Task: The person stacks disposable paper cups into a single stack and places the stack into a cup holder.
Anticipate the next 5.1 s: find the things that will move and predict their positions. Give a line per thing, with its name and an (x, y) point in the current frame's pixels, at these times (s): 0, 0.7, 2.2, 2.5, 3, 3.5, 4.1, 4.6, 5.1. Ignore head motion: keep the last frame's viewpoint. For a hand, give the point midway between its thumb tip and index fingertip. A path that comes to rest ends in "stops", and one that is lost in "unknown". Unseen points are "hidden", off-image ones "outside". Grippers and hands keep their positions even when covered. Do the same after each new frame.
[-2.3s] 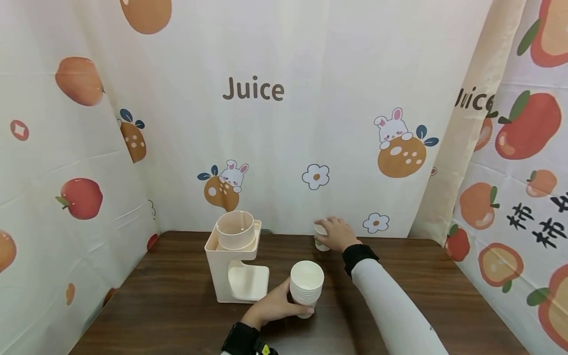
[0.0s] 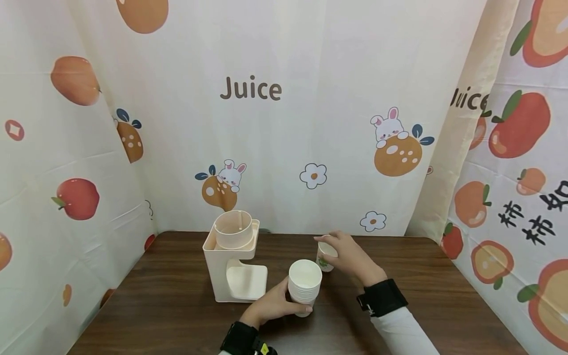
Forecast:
white paper cup with green print: (327, 255) (333, 257) (314, 254) (309, 258) (307, 266) (304, 272) stops
right hand: (318, 250) (324, 251) (302, 256) (297, 260) (295, 269) (293, 277) (292, 282) (294, 283) (299, 274)

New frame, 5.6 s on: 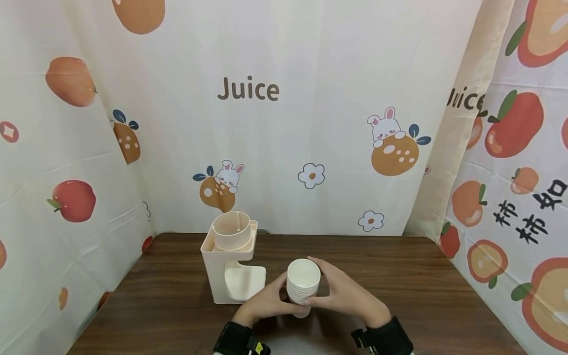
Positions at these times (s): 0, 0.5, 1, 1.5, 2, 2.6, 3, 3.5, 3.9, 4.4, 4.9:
stack of white paper cups: (303, 290) (303, 290) (303, 289) (303, 287) (303, 277) (304, 268) (303, 264) (296, 253) (284, 241) (261, 218) (237, 204)
white paper cup with green print: (304, 274) (303, 274) (304, 274) (305, 271) (305, 261) (305, 253) (304, 248) (297, 239) (284, 225) (262, 203) (237, 189)
left hand: (303, 292) (298, 291) (298, 292) (298, 288) (298, 279) (299, 272) (297, 266) (291, 258) (276, 246) (253, 225) (228, 208)
right hand: (305, 281) (305, 288) (306, 290) (307, 289) (308, 281) (309, 273) (308, 268) (301, 256) (287, 243) (266, 218) (245, 204)

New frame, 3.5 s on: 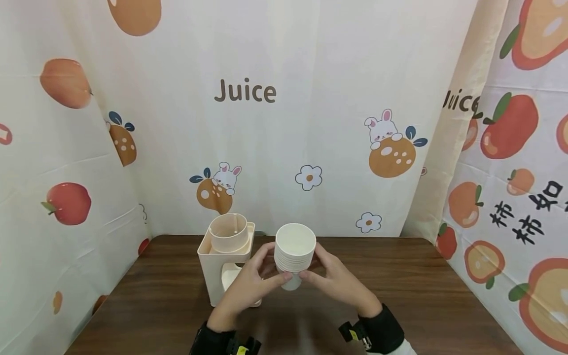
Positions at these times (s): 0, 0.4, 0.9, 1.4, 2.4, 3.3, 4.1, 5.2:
stack of white paper cups: (294, 255) (281, 243) (257, 220) (233, 206) (227, 215) (227, 218) (227, 223) (227, 226)
white paper cup with green print: (295, 241) (282, 227) (259, 205) (234, 191) (227, 200) (227, 206) (226, 213) (227, 216)
left hand: (288, 260) (273, 248) (250, 227) (225, 210) (221, 218) (219, 213) (219, 219) (217, 226)
right hand: (299, 258) (285, 245) (264, 220) (241, 206) (236, 214) (235, 211) (234, 219) (236, 223)

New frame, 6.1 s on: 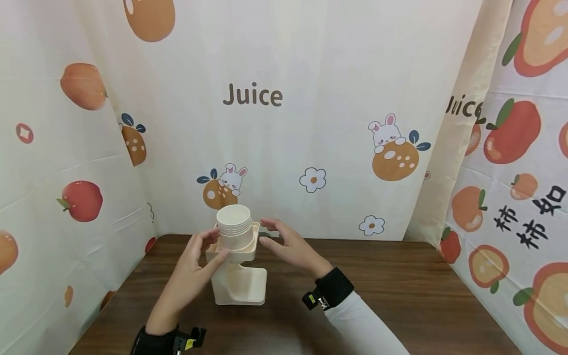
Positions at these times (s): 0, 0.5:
left hand: (221, 242) (242, 247)
right hand: (259, 231) (282, 238)

